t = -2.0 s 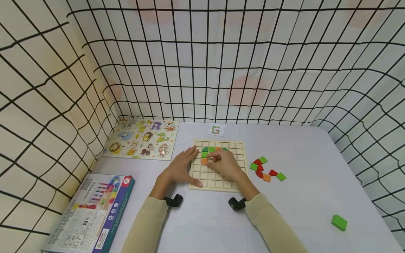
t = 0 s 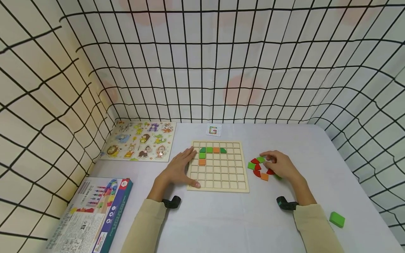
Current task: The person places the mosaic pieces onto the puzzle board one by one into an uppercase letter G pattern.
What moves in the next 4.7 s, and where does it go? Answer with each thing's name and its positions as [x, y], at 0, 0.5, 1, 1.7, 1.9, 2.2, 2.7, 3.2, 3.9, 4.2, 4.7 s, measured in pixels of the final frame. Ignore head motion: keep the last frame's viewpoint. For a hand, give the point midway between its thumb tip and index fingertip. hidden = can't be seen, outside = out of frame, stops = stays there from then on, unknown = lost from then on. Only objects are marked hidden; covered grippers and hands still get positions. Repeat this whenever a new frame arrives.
green square tile: [261, 160] [260, 156] [244, 153] [216, 159] [211, 161] [206, 164] [203, 167] stops
right hand: [265, 159] [263, 157] [248, 154] [219, 159] [214, 161] [210, 164] [206, 168] [205, 168] [206, 167] [213, 164] [239, 161]

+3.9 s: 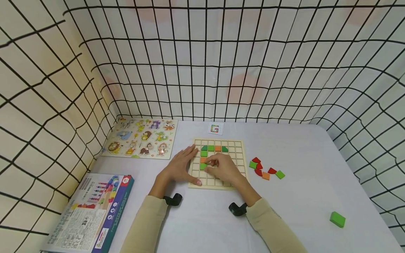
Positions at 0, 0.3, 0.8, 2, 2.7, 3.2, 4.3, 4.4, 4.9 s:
red quarter-circle tile: [259, 167] [259, 167] hidden [262, 165] [264, 164] [264, 163] [212, 167] [210, 168] [205, 171]
right hand: [208, 166] [215, 163] [241, 160] [267, 164] [266, 166] [267, 164] [215, 169] [212, 170] [207, 173]

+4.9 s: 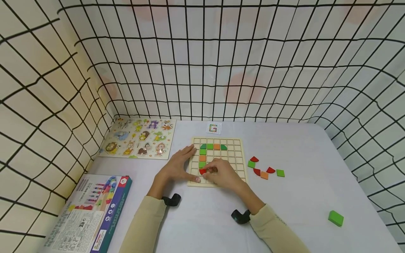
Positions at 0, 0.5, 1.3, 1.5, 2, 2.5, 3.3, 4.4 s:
green square tile: [251, 164] [251, 164] [251, 164] [251, 164] [251, 164] [251, 164] [251, 165] [232, 162]
right hand: [206, 172] [205, 173] [209, 170] [215, 167] [240, 163] [255, 165] [256, 166] [236, 163]

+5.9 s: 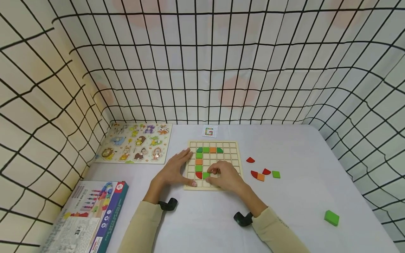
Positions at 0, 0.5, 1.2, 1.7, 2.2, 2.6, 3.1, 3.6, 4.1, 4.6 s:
orange square tile: [261, 177] [261, 177] [261, 177] [261, 177] [261, 176] [261, 175] [249, 170] [231, 171] [220, 174] [215, 175]
right hand: [210, 177] [214, 174] [247, 171] [262, 175] [265, 177] [264, 175] [251, 171] [234, 172] [222, 174] [217, 176]

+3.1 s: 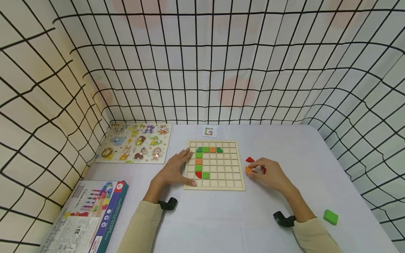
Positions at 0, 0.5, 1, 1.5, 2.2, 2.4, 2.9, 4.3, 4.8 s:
orange square tile: [249, 170] [231, 171] [220, 174] [215, 175] stops
red quarter-circle tile: [266, 171] [266, 171] [266, 171] [266, 171] [266, 171] [266, 171] hidden [266, 169] [257, 166]
right hand: [251, 171] [233, 172] [222, 174] [217, 176] [219, 174] [225, 171] [244, 169] [267, 170] [258, 168]

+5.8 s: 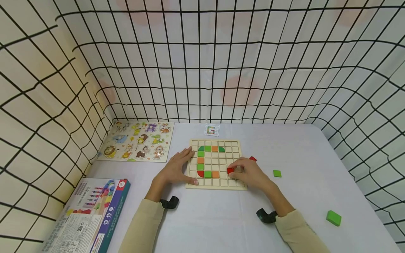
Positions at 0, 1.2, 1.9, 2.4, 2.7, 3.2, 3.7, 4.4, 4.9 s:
red quarter-circle tile: [230, 170] [223, 174] stops
green square tile: [277, 173] [277, 173] [277, 173] [277, 173] [277, 173] [277, 173] [267, 165] [244, 164] [229, 165]
right hand: [231, 172] [227, 173] [254, 168] [271, 171] [278, 173] [280, 174] [270, 166] [246, 165] [232, 166]

